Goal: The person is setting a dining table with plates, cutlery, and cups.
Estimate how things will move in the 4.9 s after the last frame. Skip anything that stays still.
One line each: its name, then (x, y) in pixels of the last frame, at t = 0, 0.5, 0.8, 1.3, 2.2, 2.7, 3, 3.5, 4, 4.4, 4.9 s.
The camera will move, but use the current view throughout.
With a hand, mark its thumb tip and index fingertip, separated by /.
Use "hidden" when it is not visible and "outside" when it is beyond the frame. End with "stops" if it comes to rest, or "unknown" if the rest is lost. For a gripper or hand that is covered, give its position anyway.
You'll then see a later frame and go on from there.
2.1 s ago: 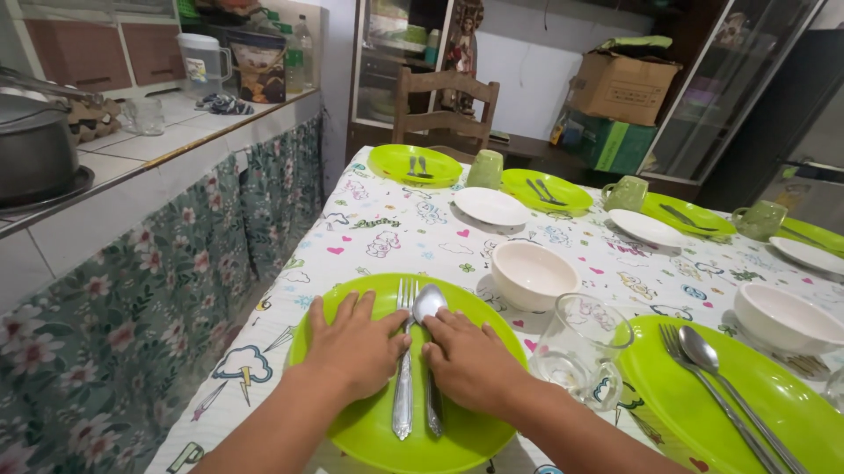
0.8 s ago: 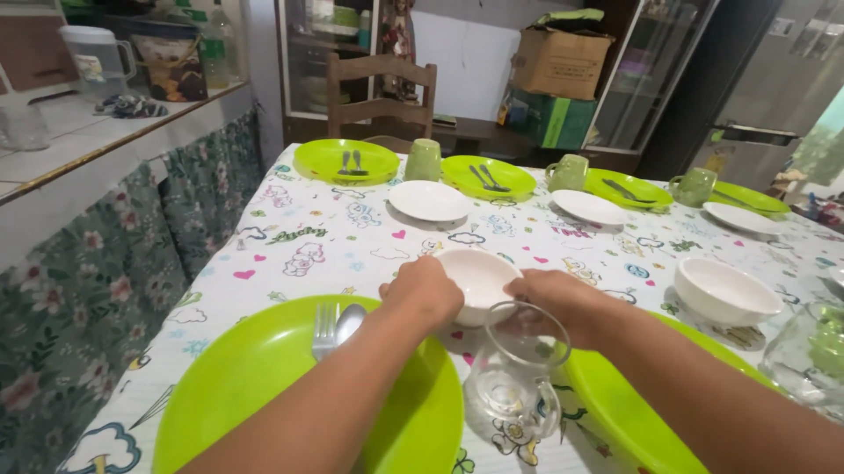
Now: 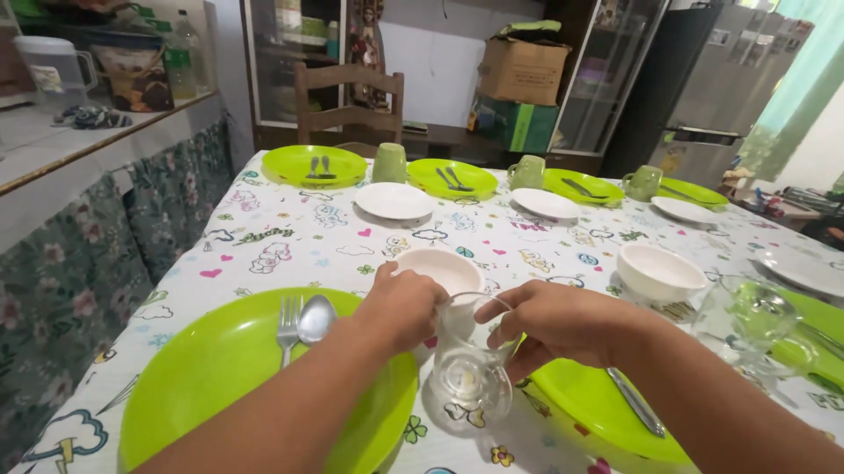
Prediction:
clear glass mug: (745, 329) (745, 329) (745, 329) (745, 329) (745, 329) (752, 323) (758, 345) (752, 361) (752, 361) (752, 361) (760, 357)
left hand: (426, 326)/(440, 322) (429, 323)/(441, 321) (415, 302)/(422, 266) (183, 353)/(180, 311) (674, 244)/(655, 218) (749, 331)/(706, 295) (777, 361)/(722, 313) (661, 274)/(623, 255) (650, 277)/(617, 272) (666, 282)/(621, 268) (773, 323)/(728, 330)
right hand: (495, 329)/(481, 321) (500, 333)/(483, 327) (498, 272)/(498, 260) (339, 398)/(346, 343) (718, 235)/(728, 201) (761, 322)/(744, 266) (782, 347)/(751, 277) (734, 268)/(714, 261) (692, 284)/(676, 284) (704, 279)/(695, 287) (715, 285)/(693, 290)

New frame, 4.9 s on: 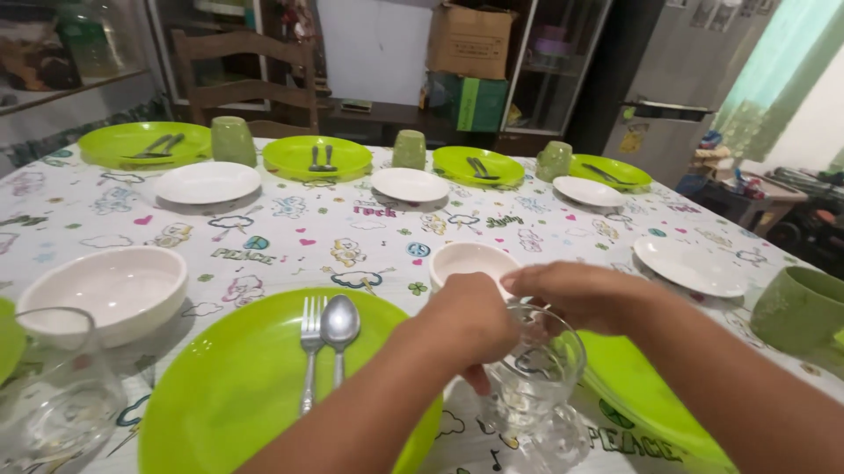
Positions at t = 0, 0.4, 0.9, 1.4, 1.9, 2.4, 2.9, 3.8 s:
clear glass mug: (531, 375) (523, 357) (517, 349) stops
green mug: (800, 312) (800, 312) (800, 312) (800, 312) (800, 312) (831, 312) outside outside
left hand: (521, 336)/(486, 343) (500, 315)/(475, 324) (497, 305)/(473, 311) (559, 245)/(539, 242) (701, 270)/(682, 259) (742, 288)/(693, 275) (707, 288)/(691, 296) (712, 291)/(704, 296)
right hand: (505, 283)/(499, 289) (513, 289)/(511, 308) (510, 286)/(502, 304) (554, 251)/(538, 267) (698, 238)/(691, 236) (813, 319)/(768, 282) (804, 299)/(758, 280) (744, 275)/(734, 307)

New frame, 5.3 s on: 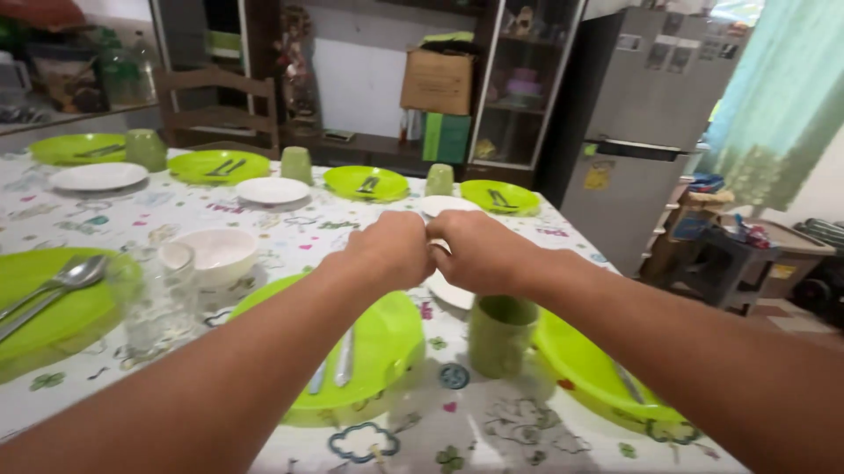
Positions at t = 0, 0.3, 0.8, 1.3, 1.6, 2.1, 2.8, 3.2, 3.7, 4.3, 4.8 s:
left hand: (431, 265)/(413, 256) (521, 235)/(495, 215) (698, 250)/(686, 222) (700, 240)/(690, 238) (642, 227)/(630, 224) (567, 206)/(562, 205) (502, 172)/(493, 172) (465, 193)/(458, 195) (449, 212)/(444, 217) (459, 210)/(457, 213) (461, 207)/(457, 211)
right hand: (432, 258)/(425, 249) (525, 232)/(513, 218) (753, 261)/(726, 237) (740, 252)/(715, 233) (684, 235)/(652, 223) (598, 211)/(578, 197) (521, 175)/(509, 168) (483, 191)/(471, 188) (467, 201)/(464, 206) stops

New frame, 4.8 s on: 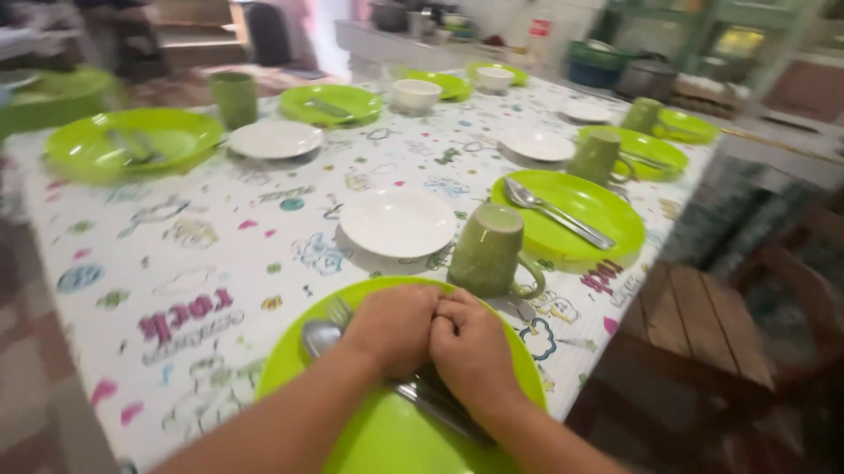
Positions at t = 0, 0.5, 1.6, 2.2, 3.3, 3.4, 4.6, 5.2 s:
metal spoon: (396, 384) (396, 384) (388, 410) (378, 409) (358, 373) stops
metal fork: (411, 371) (406, 385) (408, 380) (399, 375) (399, 356) stops
lime green plate: (402, 388) (402, 388) (402, 388) (402, 388) (409, 400) (407, 400) (376, 390) (376, 390)
green mug: (487, 250) (487, 250) (487, 250) (487, 250) (487, 250) (487, 250) (483, 248) (527, 231)
left hand: (437, 318)/(433, 310) (362, 334)/(353, 300) (373, 368)/(336, 343) (367, 383)/(330, 353) (289, 427)/(254, 367) (287, 429)/(249, 363) (451, 300)/(435, 259) (598, 248)/(518, 214)
right hand: (438, 318)/(429, 321) (406, 329)/(393, 320) (409, 346)/(383, 301) (397, 365)/(364, 341) (457, 325)/(437, 292) (452, 323)/(434, 287) (483, 249)/(495, 196) (550, 211)/(519, 259)

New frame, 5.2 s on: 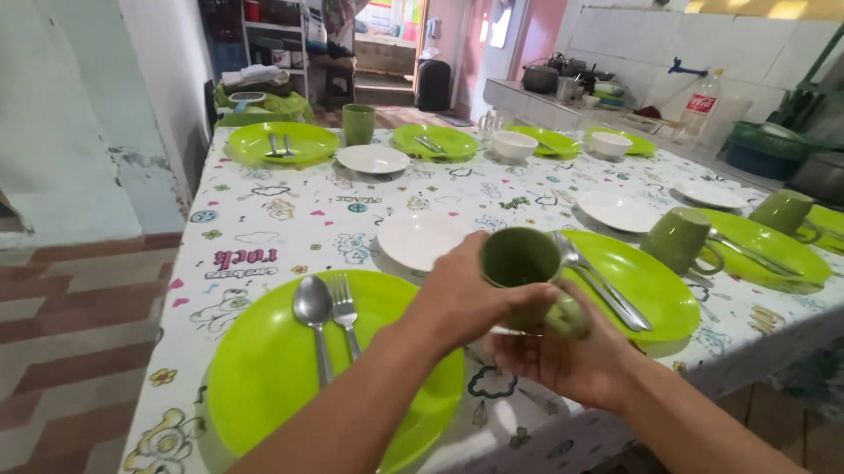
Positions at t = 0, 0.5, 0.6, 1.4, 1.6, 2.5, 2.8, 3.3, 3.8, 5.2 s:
lime green plate: (336, 373) (336, 373) (336, 373) (336, 373) (336, 373) (336, 373) (336, 373) (336, 373) (342, 372) (351, 328)
green mug: (520, 278) (495, 297) (493, 299) (491, 303) (491, 303) (486, 299) stops
small white saucer: (426, 241) (426, 241) (426, 241) (425, 247) (430, 254) (430, 264) stops
left hand: (552, 301)/(503, 255) (509, 311)/(469, 270) (507, 305)/(471, 268) (412, 297)/(420, 282) (416, 304)/(424, 294) (439, 314)/(441, 311) (437, 318)/(438, 305) (291, 296)/(282, 293) (255, 313)/(257, 318) (634, 265)/(622, 241)
right hand: (552, 266)/(510, 305) (527, 280)/(501, 292) (527, 279)/(504, 291) (475, 242)/(465, 254) (483, 243)/(476, 254) (502, 269)/(485, 276) (501, 271)/(481, 278) (393, 245)/(382, 239) (375, 288)/(366, 278) (606, 292)/(590, 264)

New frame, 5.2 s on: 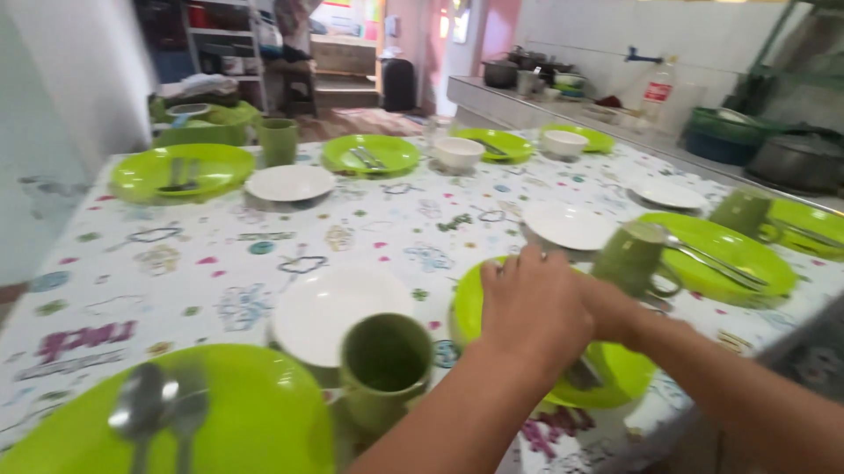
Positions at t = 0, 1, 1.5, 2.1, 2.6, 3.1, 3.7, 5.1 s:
metal spoon: (459, 296) (459, 296) (575, 311) (576, 321) (540, 322) (530, 324) (521, 326) (528, 343)
metal fork: (471, 296) (471, 296) (590, 310) (603, 323) (566, 324) (546, 326) (544, 325) (539, 321)
left hand: (568, 310)/(555, 277) (528, 333)/(504, 314) (506, 314)/(496, 296) (506, 314)/(494, 303) (482, 314)/(470, 303) (487, 306)/(459, 291) (501, 322)/(476, 297) (505, 310)/(491, 271)
right hand: (548, 328)/(530, 295) (534, 311)/(537, 288) (528, 291)/(534, 289) (535, 295)/(535, 291) (511, 294)/(511, 289) (501, 306)/(500, 289) (510, 313)/(496, 292) (597, 230)/(583, 203)

